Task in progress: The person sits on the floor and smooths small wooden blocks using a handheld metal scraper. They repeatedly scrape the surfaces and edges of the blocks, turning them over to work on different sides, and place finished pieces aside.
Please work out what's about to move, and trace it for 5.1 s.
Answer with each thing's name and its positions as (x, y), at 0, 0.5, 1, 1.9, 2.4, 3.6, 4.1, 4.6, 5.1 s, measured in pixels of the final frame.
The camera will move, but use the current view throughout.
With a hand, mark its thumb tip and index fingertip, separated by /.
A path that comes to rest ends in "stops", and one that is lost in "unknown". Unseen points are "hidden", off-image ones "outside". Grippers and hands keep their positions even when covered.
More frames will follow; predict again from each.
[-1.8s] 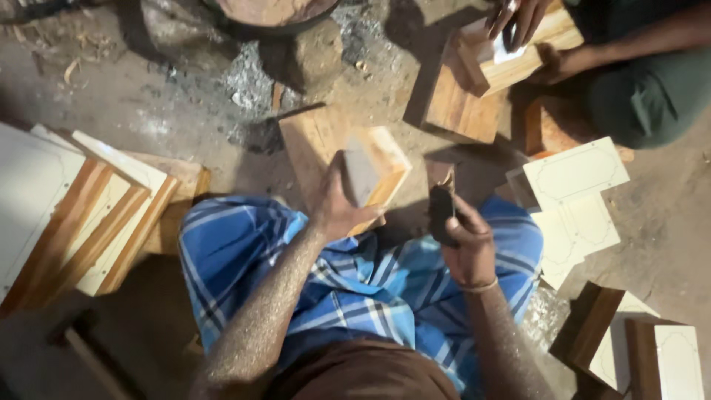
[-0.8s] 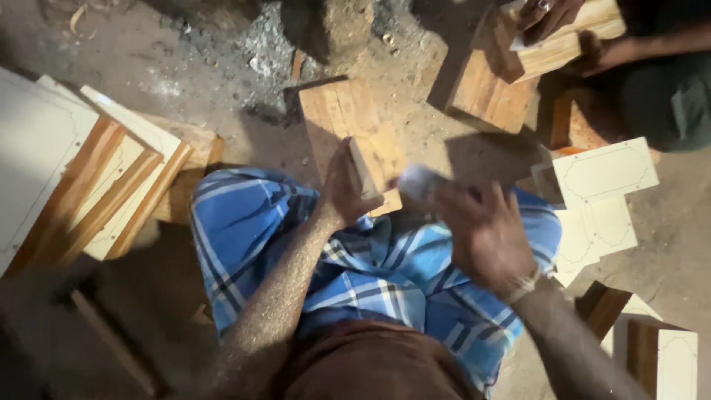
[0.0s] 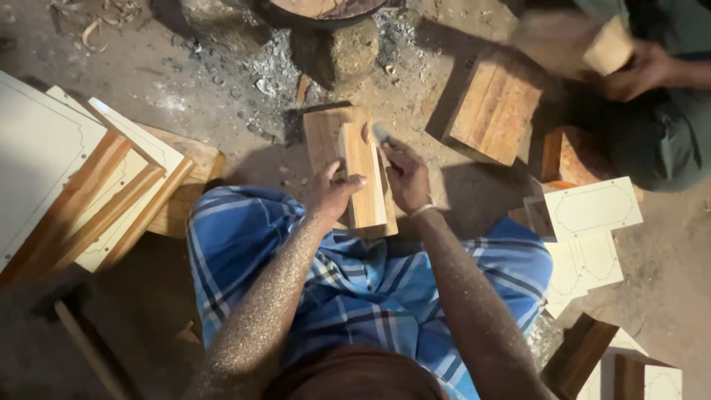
metal scraper: (384, 138) (390, 192) (447, 223) (389, 189) (439, 194) (399, 239) (411, 217) (445, 106) (421, 7)
small wooden box with cream face: (362, 174) (363, 180) (371, 153) (373, 184) (353, 185) (352, 181) (358, 170) (369, 169) (390, 185)
left hand: (364, 183)/(346, 165) (362, 183)/(349, 167) (373, 182)/(364, 129) (333, 188)/(345, 161) (325, 162)/(361, 135) (344, 154)/(311, 126) (355, 148)/(351, 141) (374, 200)/(332, 135) (390, 222)/(356, 154)
right hand: (390, 169)/(385, 148) (407, 221)/(394, 200) (441, 254)/(448, 229) (416, 218)/(397, 196) (449, 220)/(444, 193) (421, 267)/(411, 250) (420, 246)/(412, 230) (453, 129)/(450, 106) (444, 35)/(421, 16)

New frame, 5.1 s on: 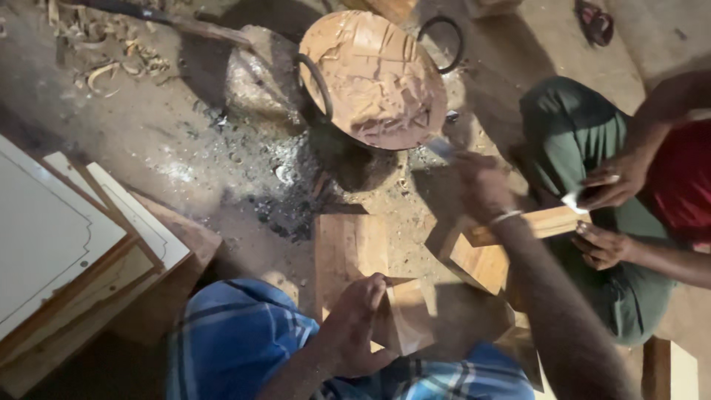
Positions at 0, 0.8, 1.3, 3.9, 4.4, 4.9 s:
metal scraper: (447, 150) (465, 216) (432, 273) hidden hidden hidden
small wooden box with cream face: (403, 317) (398, 315) (384, 291) hidden hidden (375, 288)
left hand: (392, 351)/(380, 284) (391, 347)/(374, 274) (376, 327)/(354, 255) unknown
right hand: (461, 178)/(445, 157) (493, 238)/(474, 220) (436, 311)/(431, 289) unknown

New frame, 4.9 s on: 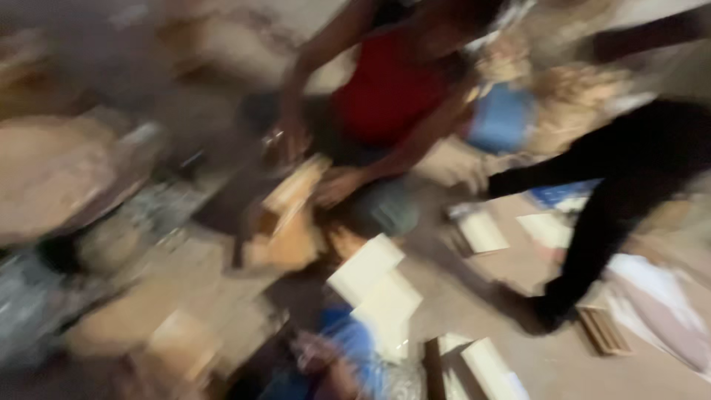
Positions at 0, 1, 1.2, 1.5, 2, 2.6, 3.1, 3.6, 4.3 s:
metal scraper: hidden (192, 327) (236, 359) (264, 347) (204, 313) (233, 353) (241, 354) (330, 377) outside
small wooden box with cream face: (181, 347) (180, 355) (183, 361) (176, 364) (170, 363) (170, 367) (170, 367) outside outside
left hand: (201, 372)/(139, 338) (197, 389)/(143, 342) (202, 389)/(128, 350) (197, 393)/(123, 349) (187, 398)/(123, 343) (193, 398)/(118, 352) (189, 394)/(134, 349) outside/(219, 353) (372, 335)/(354, 290)
right hand: (306, 358)/(301, 338) (228, 356)/(204, 333) (282, 378)/(248, 373) (291, 369)/(280, 353) (225, 336)/(209, 326) outside/(242, 372) (284, 381)/(249, 369) outside/(312, 388) outside

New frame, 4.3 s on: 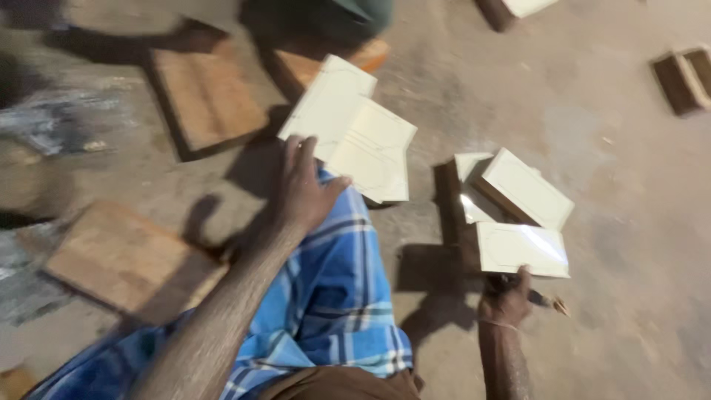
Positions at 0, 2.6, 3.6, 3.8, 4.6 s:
metal scraper: (539, 298) hidden outside outside (141, 315)
small wooden box with cream face: (520, 251) hidden hidden hidden (462, 226)
small wooden box with cream face: (327, 108) (86, 303) (143, 272) (141, 271) (150, 251)
left hand: (347, 181)/(311, 135) (45, 318)/(97, 274) (130, 274)/(133, 265) (119, 268)/(130, 266) (127, 256)/(143, 247)
right hand: (530, 268)/(516, 256) (283, 216)/(268, 223) outside outside (181, 326)/(150, 316)

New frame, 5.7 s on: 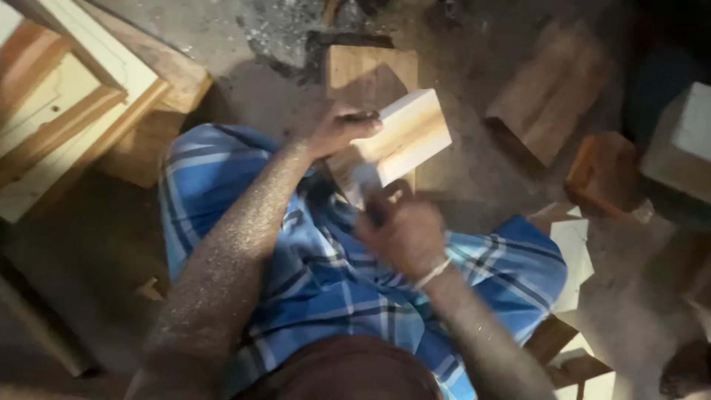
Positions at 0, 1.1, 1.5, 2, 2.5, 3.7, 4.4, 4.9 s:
metal scraper: (370, 187) (457, 95) (423, 201) (477, 215) (438, 82) (466, 190) (477, 231) (506, 243)
small wooden box with cream face: (394, 144) (400, 142) (400, 138) (396, 139) (398, 148) (426, 162) (423, 173) (403, 209)
left hand: (378, 129)/(379, 121) (399, 140)/(396, 108) (397, 136)/(391, 107) (399, 157)/(436, 144) (357, 177)/(385, 127) (412, 202)/(391, 106) (409, 218)/(393, 119) (374, 250)/(403, 159)
right hand: (371, 220)/(378, 188) (447, 130)/(448, 105) (432, 232)/(427, 209) (464, 238)/(476, 205) (436, 120)/(430, 97) (466, 222)/(475, 191) (492, 275)/(487, 255) (502, 272)/(506, 247)

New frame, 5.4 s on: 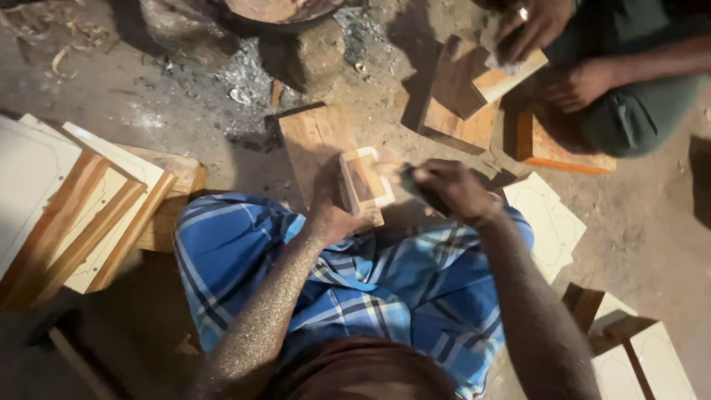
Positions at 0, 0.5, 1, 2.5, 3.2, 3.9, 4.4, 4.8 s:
metal scraper: (411, 180) (393, 149) (410, 220) (416, 215) (348, 119) (425, 220) (376, 160) (373, 148)
small wooden box with cream face: (364, 181) (367, 183) (366, 185) (340, 164) (342, 171) (356, 165) (353, 177) (357, 178)
left hand: (377, 217)/(356, 160) (374, 220)/(340, 157) (377, 215)/(345, 160) (355, 171)/(341, 130) (333, 201)/(324, 158) (361, 157)/(306, 129) (362, 210)/(319, 145) (362, 211)/(318, 148)
right hand: (421, 171)/(415, 179) (407, 185)/(392, 159) (435, 253)/(416, 231) (426, 244)/(424, 226) (366, 144)/(352, 129) (434, 247)/(432, 226) (406, 188)/(398, 169) (397, 189)/(382, 161)

